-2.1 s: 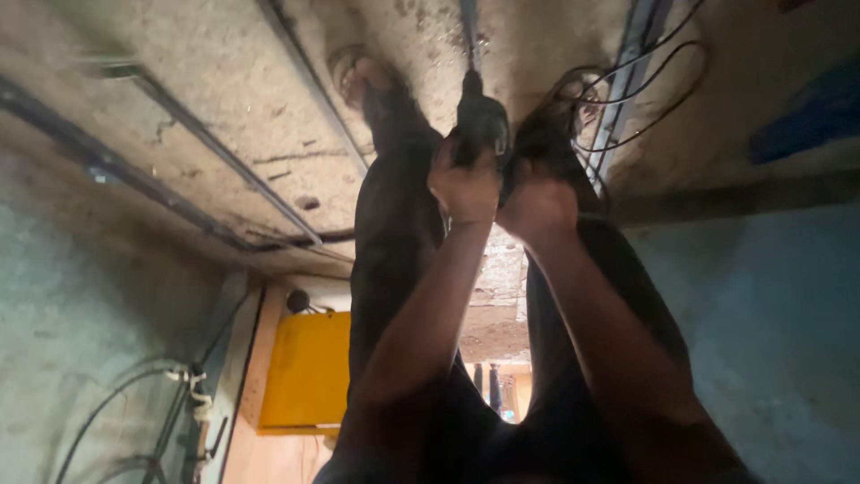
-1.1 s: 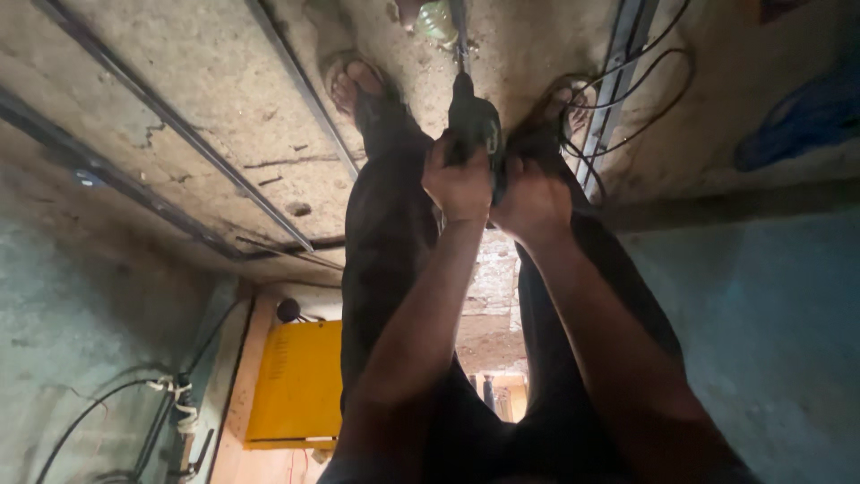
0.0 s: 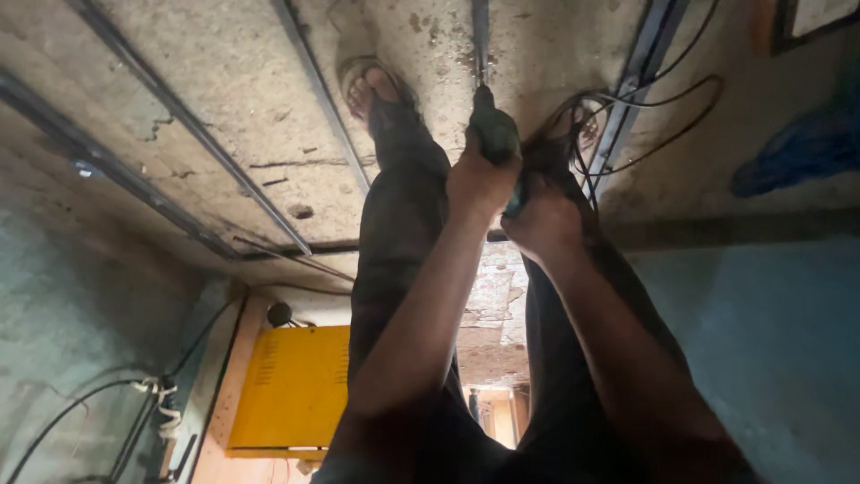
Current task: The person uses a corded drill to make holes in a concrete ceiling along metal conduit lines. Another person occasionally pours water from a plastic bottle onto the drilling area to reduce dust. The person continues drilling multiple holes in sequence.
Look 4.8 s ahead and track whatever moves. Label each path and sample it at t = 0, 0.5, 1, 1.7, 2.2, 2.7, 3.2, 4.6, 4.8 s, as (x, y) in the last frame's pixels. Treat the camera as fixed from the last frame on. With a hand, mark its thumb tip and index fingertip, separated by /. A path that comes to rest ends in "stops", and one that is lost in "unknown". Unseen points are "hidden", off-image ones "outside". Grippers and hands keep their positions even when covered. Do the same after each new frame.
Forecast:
left hand: (514, 161)/(470, 131) (502, 168)/(498, 154) (501, 171)/(494, 154) (507, 172)/(501, 155) (506, 169)/(505, 154) (509, 175)/(505, 157) (505, 168)/(501, 150) (493, 171)/(492, 156) (500, 167)/(499, 152)
right hand: (505, 218)/(528, 185) (498, 226)/(524, 191) (511, 225)/(529, 195) (495, 239)/(491, 189) (498, 235)/(513, 191) (499, 234)/(523, 202) (495, 232)/(520, 184) (509, 232)/(530, 198) (506, 222)/(527, 192)

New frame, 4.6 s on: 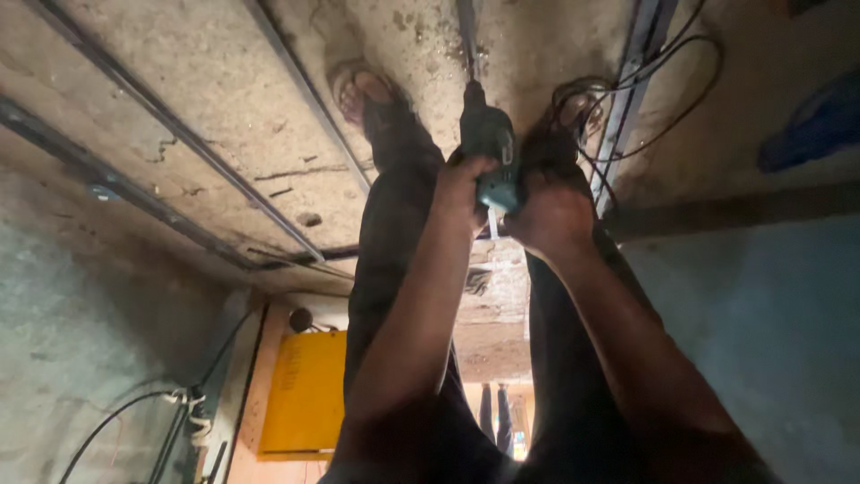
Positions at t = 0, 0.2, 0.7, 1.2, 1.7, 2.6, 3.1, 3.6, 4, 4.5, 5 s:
green corded drill: (488, 141) (494, 141) (496, 151) (488, 144) (495, 143) (495, 158) (497, 157) (500, 162) (501, 161) (500, 157) (497, 153)
left hand: (493, 166)/(492, 151) (500, 162)/(500, 145) (493, 166)/(493, 150) (494, 163)/(497, 147) (499, 159)/(502, 141) (511, 194)/(500, 150) (515, 185)/(506, 151) (511, 185)/(507, 158) stops
right hand: (512, 229)/(533, 193) (508, 219)/(528, 187) (506, 235)/(526, 178) (510, 227)/(505, 191) (503, 227)/(531, 186) (512, 250)/(536, 187) (512, 234)/(527, 194) (515, 239)/(531, 194) (519, 236)/(532, 197) (517, 233)/(531, 197) (508, 234)/(531, 198)

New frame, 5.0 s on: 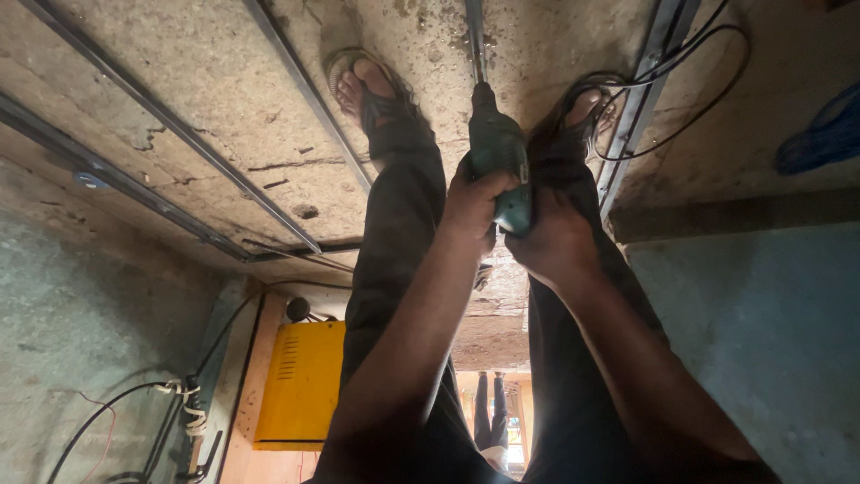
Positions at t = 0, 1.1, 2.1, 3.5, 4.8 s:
green corded drill: (499, 151) (494, 146) (495, 143) (494, 143) (739, 269)
left hand: (511, 180)/(507, 150) (511, 173)/(502, 143) (506, 169)/(494, 145) (504, 163)/(498, 143) (503, 471)/(500, 452)
right hand: (508, 237)/(534, 199) (504, 222)/(525, 195) (501, 223)/(530, 187) (514, 224)/(536, 186) (730, 344)/(767, 332)

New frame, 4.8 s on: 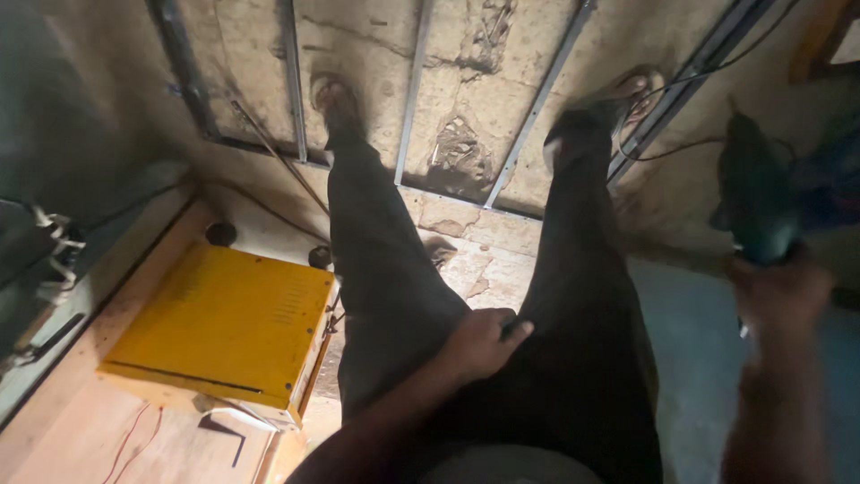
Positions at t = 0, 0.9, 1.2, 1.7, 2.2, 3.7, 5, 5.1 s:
green corded drill: (757, 191) (424, 190) (456, 170) (502, 139) (476, 122) (418, 21) (414, 4) (424, 0)
left hand: (531, 330)/(516, 327) (412, 316)/(410, 325) (448, 275)/(439, 289) (453, 258)/(450, 262) (429, 187)/(429, 188) (420, 30)/(414, 21) (436, 12)/outside (426, 22)/(411, 17)
right hand: (733, 258)/(762, 250) (439, 237)/(455, 215) (472, 217)/(485, 199) (500, 188)/(524, 161) (473, 170)/(488, 144) (423, 90)/(438, 58) (416, 55)/(441, 30) (420, 71)/(437, 50)

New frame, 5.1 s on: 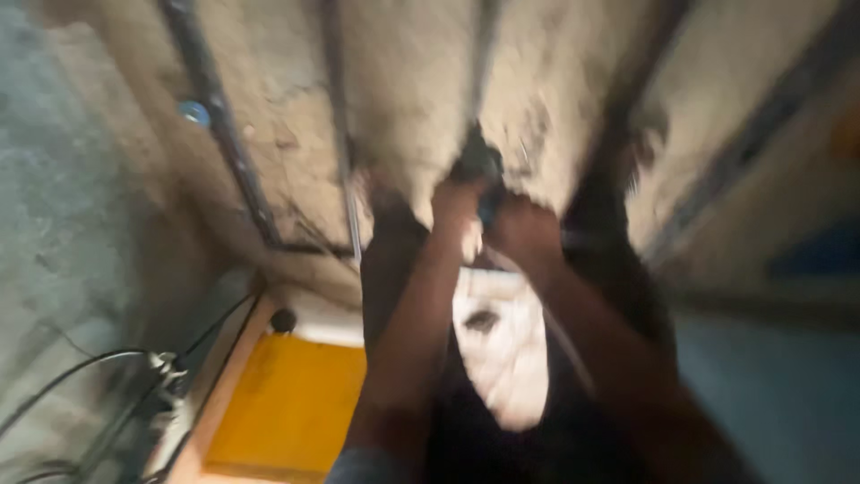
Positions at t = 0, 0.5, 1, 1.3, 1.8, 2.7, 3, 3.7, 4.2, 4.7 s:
green corded drill: (478, 165) (487, 166) (460, 154) (471, 159) (466, 155) (464, 156) (468, 158) (473, 158) stops
left hand: (482, 181)/(464, 170) (507, 171)/(464, 159) (486, 174)/(471, 169) (492, 179)/(476, 167) (485, 172)/(470, 161) (475, 167)/(460, 166) (480, 166)/(466, 168) (485, 166)/(473, 157) stops
right hand: (485, 228)/(497, 208) (507, 208)/(514, 185) (476, 207)/(490, 202) (489, 212)/(501, 207) (471, 221)/(496, 203) (472, 209)/(492, 206) (466, 210)/(496, 207) (484, 215)/(507, 197) stops

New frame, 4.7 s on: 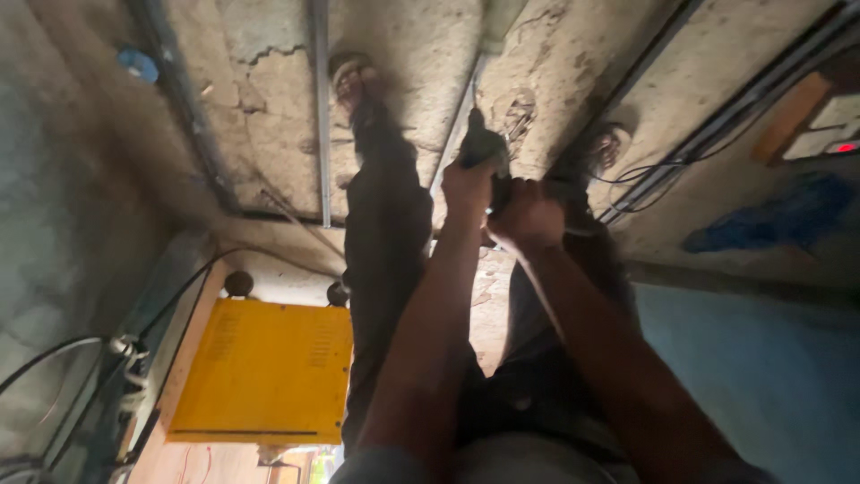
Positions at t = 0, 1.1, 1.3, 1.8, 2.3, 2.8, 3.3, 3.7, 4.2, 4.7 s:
green corded drill: (484, 152) (482, 152) (481, 150) (481, 152) (475, 149) (466, 151) (464, 148) (475, 161) (490, 146) (489, 154)
left hand: (496, 161)/(483, 151) (495, 163)/(480, 154) (495, 161)/(478, 150) (493, 162)/(479, 155) (489, 163)/(472, 157) (474, 165)/(459, 159) (471, 163)/(461, 158) (467, 175)/(458, 161) (503, 158)/(486, 153) (502, 171)/(484, 153)
right hand: (487, 208)/(512, 193) (484, 207)/(509, 194) (485, 208)/(509, 195) (479, 207)/(508, 196) (467, 210)/(497, 198) (447, 220)/(483, 202) (457, 204)/(481, 199) (463, 225)/(502, 199) (497, 206)/(516, 193) (497, 215)/(515, 200)

